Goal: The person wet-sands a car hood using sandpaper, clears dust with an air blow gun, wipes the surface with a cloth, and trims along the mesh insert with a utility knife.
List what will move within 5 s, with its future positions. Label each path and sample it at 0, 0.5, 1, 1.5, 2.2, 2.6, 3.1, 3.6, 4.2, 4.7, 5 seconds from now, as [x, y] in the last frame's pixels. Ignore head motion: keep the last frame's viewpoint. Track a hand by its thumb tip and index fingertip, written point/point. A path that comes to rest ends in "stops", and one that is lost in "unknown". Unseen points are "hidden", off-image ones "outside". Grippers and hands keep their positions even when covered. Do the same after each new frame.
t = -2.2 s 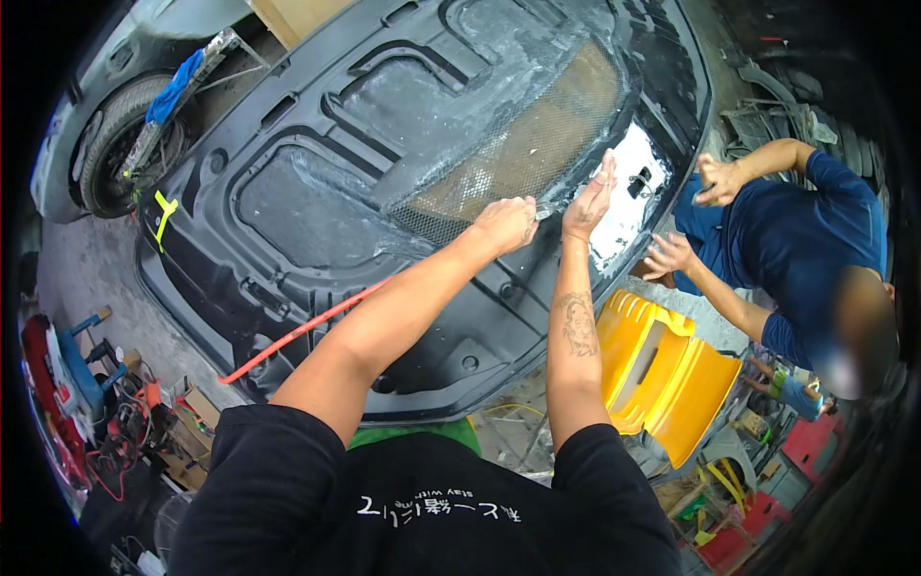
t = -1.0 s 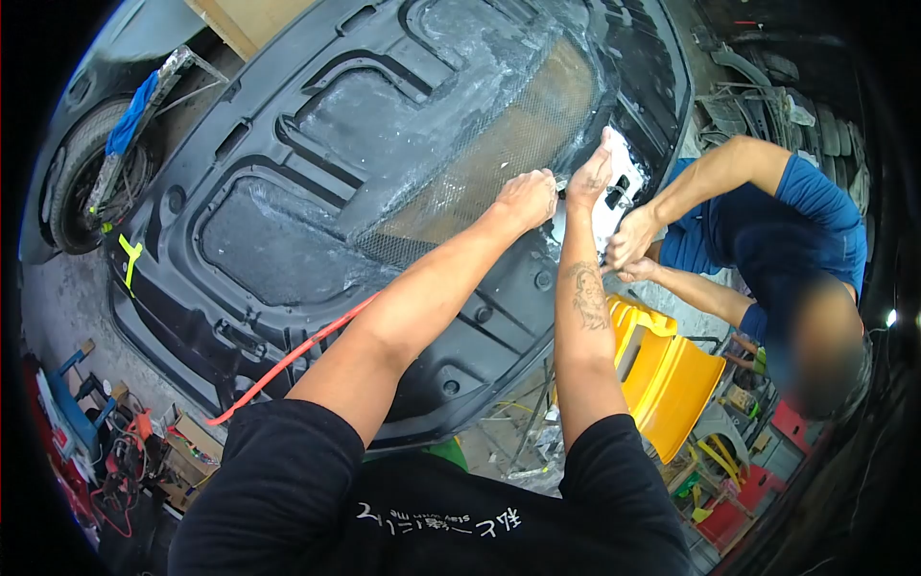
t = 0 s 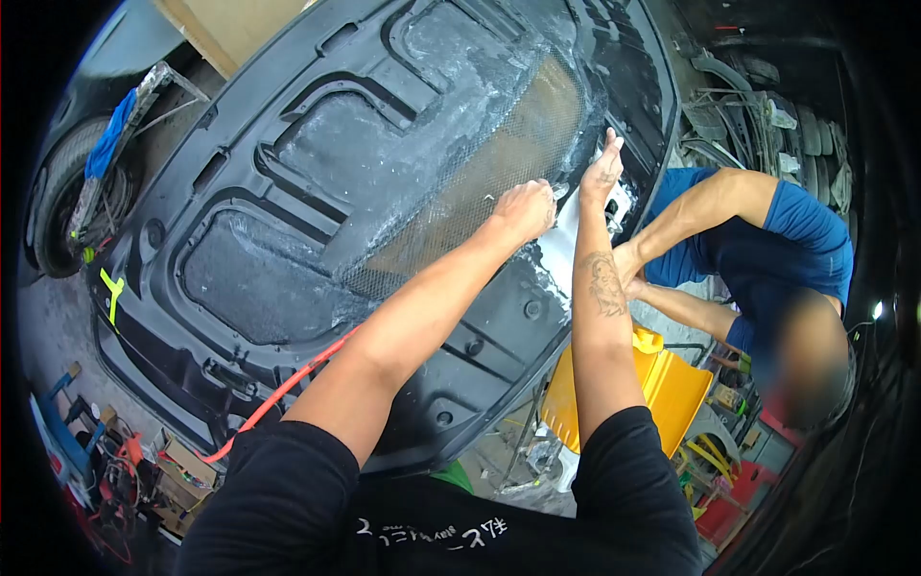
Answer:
metal air blow gun with red hose: [555, 194] [577, 170] [575, 160] [555, 163] [235, 383] [184, 425] [151, 398] [131, 406] [196, 506] outside outside
blue cloth: [111, 135] [111, 135] [111, 135] [111, 135] [111, 135] [111, 135] [111, 135] [109, 137] hidden [328, 263] [531, 307]
left hand: [553, 196]/[539, 193] [566, 172]/[564, 177] [573, 161]/[561, 161] [563, 166]/[542, 169] [236, 404]/[214, 369] [105, 387]/[110, 376] [47, 287]/[49, 279] [79, 184]/[70, 166] unknown
right hand: [621, 136]/[610, 125] [618, 116]/[603, 122] [619, 114]/[603, 118] [614, 116]/[602, 114] [215, 363]/[247, 315] [174, 379]/[189, 355] [150, 343]/[162, 327] [128, 364]/[145, 344] [209, 491]/[221, 463] outside outside

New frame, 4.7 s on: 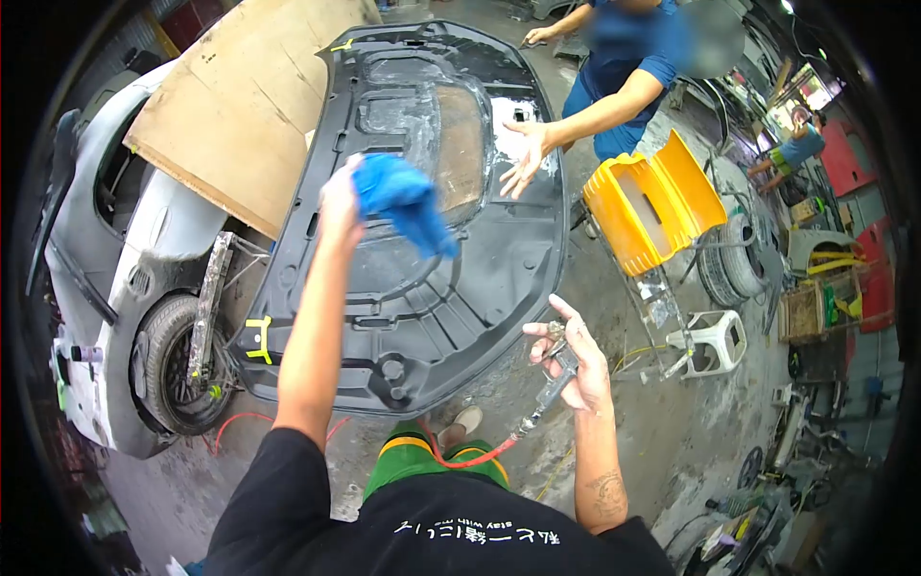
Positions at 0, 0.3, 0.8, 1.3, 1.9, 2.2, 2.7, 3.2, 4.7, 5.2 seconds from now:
metal air blow gun with red hose: [554, 382] [600, 342] [536, 264] [316, 254] [482, 184] [488, 185] [486, 179] [486, 174] [481, 149] [481, 126]
blue cloth: [401, 200] [529, 182] [479, 60] stops
left hand: [354, 154]/[369, 154] [521, 152]/[523, 161] [549, 279]/[521, 244] [327, 262]/[314, 261] [485, 181]/[474, 189] [484, 188]/[479, 190] [479, 179]/[481, 187] [480, 175]/[480, 180] [483, 148]/[479, 157] [483, 127]/[483, 133]
right hand: [574, 316]/[553, 296] [621, 284]/[599, 269] [540, 204]/[520, 206] [481, 216]/[487, 202] [488, 142]/[482, 139] [485, 141]/[476, 142] unknown

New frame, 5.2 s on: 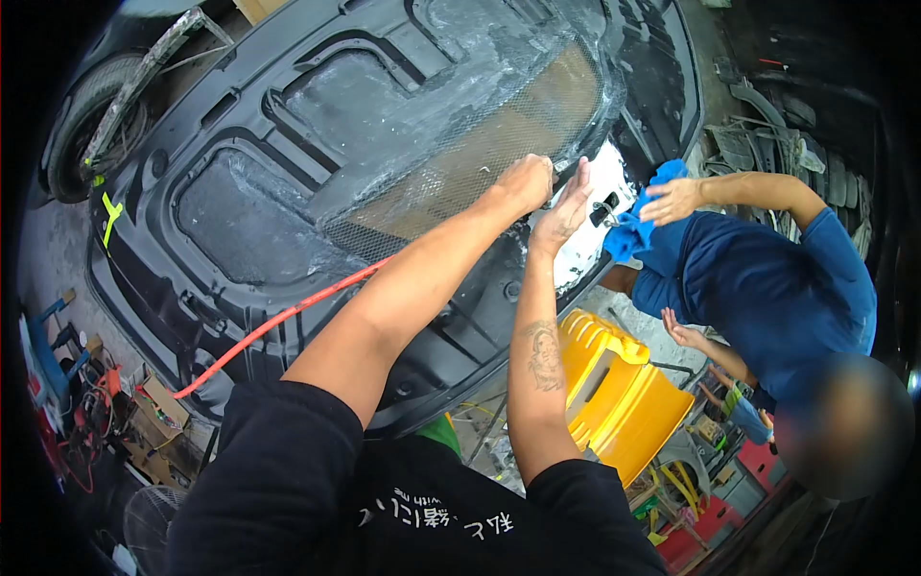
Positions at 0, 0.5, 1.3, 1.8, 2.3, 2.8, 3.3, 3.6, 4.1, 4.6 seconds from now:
metal air blow gun with red hose: [553, 168] [570, 147] [600, 129] [606, 123] [610, 115] [608, 108] [608, 93] [603, 75] [573, 46] [235, 229]
left hand: [553, 175]/[544, 178] [568, 151]/[559, 153] [594, 121]/[588, 124] [599, 116]/[594, 115] [602, 107]/[596, 106] [600, 103]/[596, 100] [605, 91]/[601, 86] [605, 76]/[599, 70] [581, 47]/[574, 40] [254, 246]/[235, 243]

